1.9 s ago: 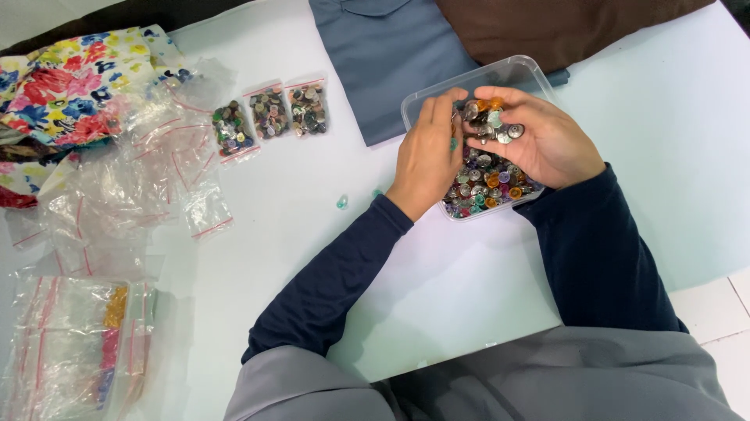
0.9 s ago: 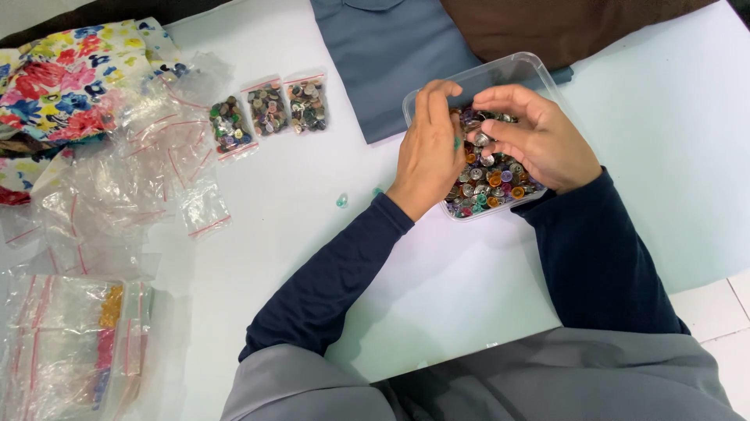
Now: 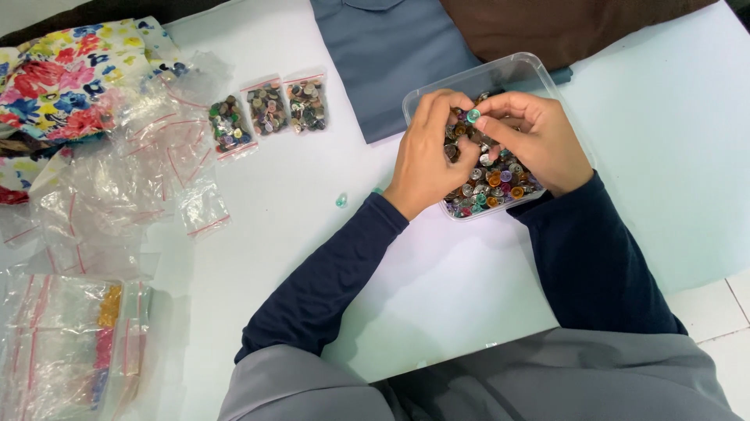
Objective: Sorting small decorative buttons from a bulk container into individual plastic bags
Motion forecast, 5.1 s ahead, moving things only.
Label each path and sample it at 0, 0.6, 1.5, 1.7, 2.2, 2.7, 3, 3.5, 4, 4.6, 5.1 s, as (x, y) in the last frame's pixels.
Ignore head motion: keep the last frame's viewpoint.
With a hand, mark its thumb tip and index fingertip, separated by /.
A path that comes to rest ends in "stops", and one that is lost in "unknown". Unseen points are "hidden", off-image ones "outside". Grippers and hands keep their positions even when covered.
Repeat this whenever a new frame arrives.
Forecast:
translucent teal button: hidden hidden hidden hidden hidden hidden hidden (285, 219) (308, 208) (312, 208) (315, 208)
translucent teal button: (472, 116) (452, 112) (419, 105) (346, 128) (276, 212) (284, 219) hidden hidden hidden hidden (291, 222)
left hand: (462, 139)/(469, 103) (474, 116)/(467, 118) (418, 113)/(429, 90) (346, 139)/(337, 109) (277, 221)/(272, 210) (287, 227)/(284, 216) (285, 226)/(284, 215) (290, 228)/(283, 212) (312, 213)/(307, 207) (324, 187)/(311, 170) (487, 197)/(475, 157)
right hand: (482, 123)/(474, 113) (487, 113)/(475, 112) (459, 127)/(452, 124) (480, 98)/(471, 92) (319, 212)/(306, 202) (316, 216)/(310, 201) (315, 213)/(317, 205) (327, 213)/(330, 195) (343, 206)/(343, 198) (375, 171)/(355, 151) (461, 216)/(454, 152)

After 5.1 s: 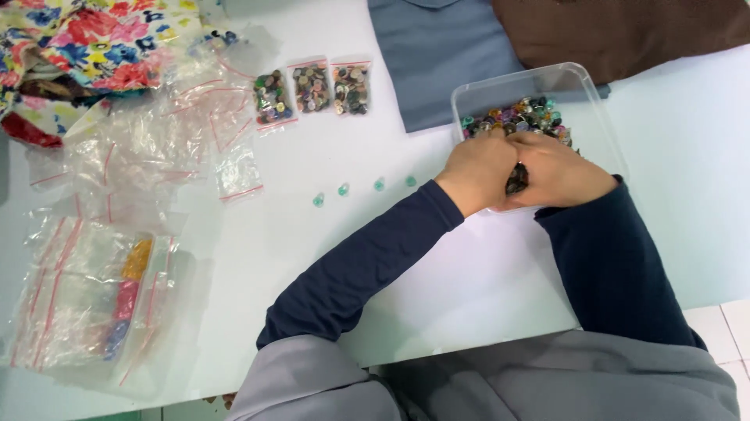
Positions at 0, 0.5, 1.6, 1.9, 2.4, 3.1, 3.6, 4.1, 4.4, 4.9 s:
left hand: (510, 201)/(503, 162) (506, 169)/(498, 154) (516, 128)/(526, 110) (516, 130)/(530, 110) (519, 126)/(530, 107) (536, 94)/(514, 103) (542, 94)/(518, 111) (559, 113)/(532, 140) (541, 116)/(511, 155) (537, 123)/(536, 111)
right hand: (488, 213)/(487, 153) (485, 208)/(491, 165) (534, 127)/(538, 105) (540, 122)/(538, 99) (546, 113)/(538, 99) (541, 109)/(535, 99) (546, 109)/(538, 97) (532, 116)/(535, 103) (548, 110)/(538, 113) (563, 108)/(543, 106)

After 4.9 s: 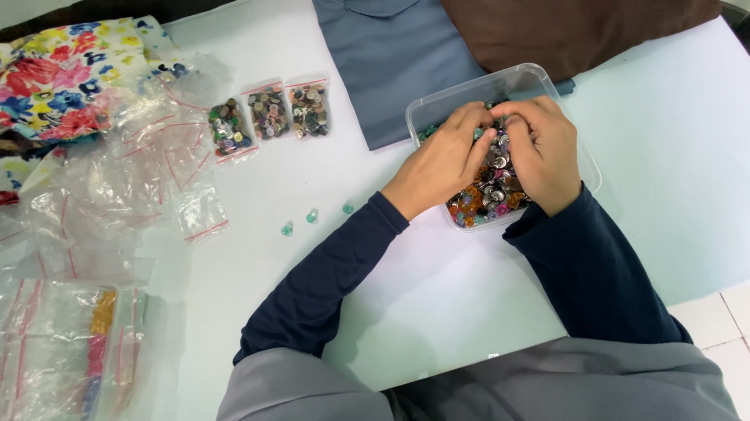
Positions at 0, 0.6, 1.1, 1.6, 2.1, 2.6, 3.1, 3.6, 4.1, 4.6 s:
translucent teal button: hidden (436, 173) (326, 224) (343, 212) (347, 212) (351, 211) (350, 215) stops
translucent teal button: (502, 115) (504, 109) (370, 224) (388, 205) (387, 206) (385, 205) (384, 207) (383, 209) hidden hidden
left hand: (490, 133)/(490, 119) (447, 178)/(432, 177) (326, 232)/(324, 220) (336, 221)/(336, 194) (353, 223)/(347, 194) (354, 222)/(347, 199) (422, 185)/(411, 151) (521, 211)/(468, 127) (499, 205)/(465, 140) (472, 163)/(470, 130)
right hand: (518, 113)/(498, 112) (496, 115)/(489, 113) (360, 234)/(360, 228) (381, 217)/(380, 205) (391, 215)/(368, 196) (388, 215)/(369, 196) (461, 176)/(452, 151) (489, 178)/(495, 107) (486, 183)/(495, 125) (485, 170)/(498, 136)

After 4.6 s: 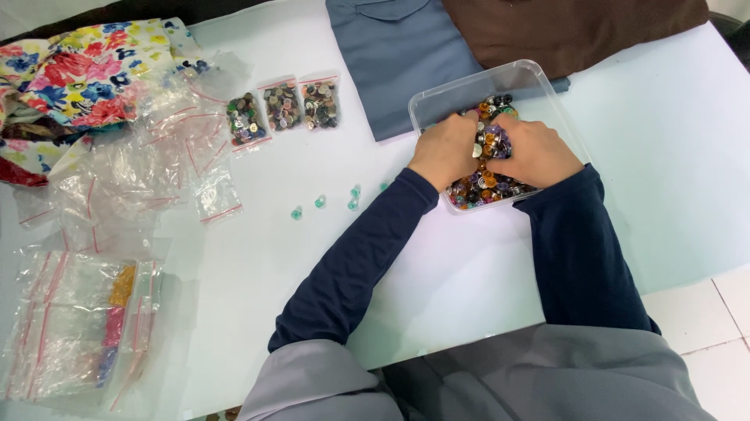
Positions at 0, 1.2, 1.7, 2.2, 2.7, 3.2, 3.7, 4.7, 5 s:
translucent teal button: hidden hidden hidden hidden (494, 129) hidden hidden (350, 162) (273, 214)
translucent teal button: hidden hidden hidden hidden hidden hidden (494, 129) (413, 166) (359, 196)
left hand: (470, 156)/(468, 125) (473, 134)/(487, 106) (466, 136)/(494, 110) (458, 163)/(466, 136) (466, 150)/(467, 124) (481, 136)/(498, 130) (481, 134)/(482, 120) (364, 163)/(352, 152) (288, 211)/(276, 207)
right hand: (482, 162)/(495, 131) (483, 134)/(484, 114) (500, 126)/(493, 100) (483, 160)/(471, 142) (490, 139)/(480, 126) (486, 143)/(481, 119) (491, 143)/(481, 109) (407, 163)/(412, 154) (332, 215)/(330, 211)

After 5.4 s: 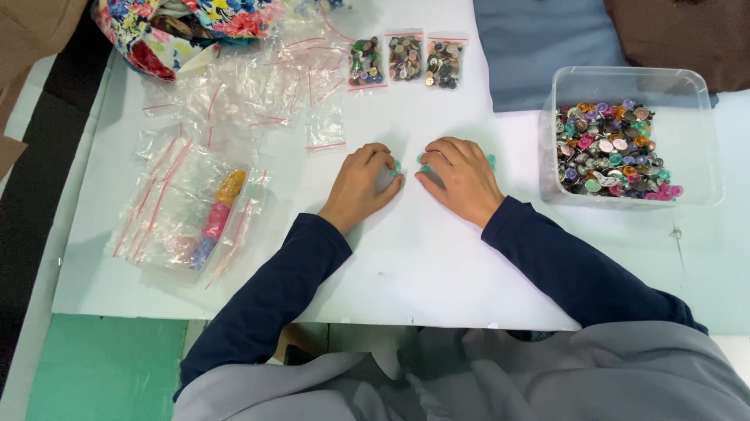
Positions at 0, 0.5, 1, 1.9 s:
left hand: (399, 177)/(391, 169) (397, 176)/(402, 159) (398, 179)/(403, 164) (420, 126)/(425, 101)
right hand: (422, 171)/(424, 161) (428, 169)/(418, 160) (422, 171)/(421, 163) (478, 151)/(472, 135)

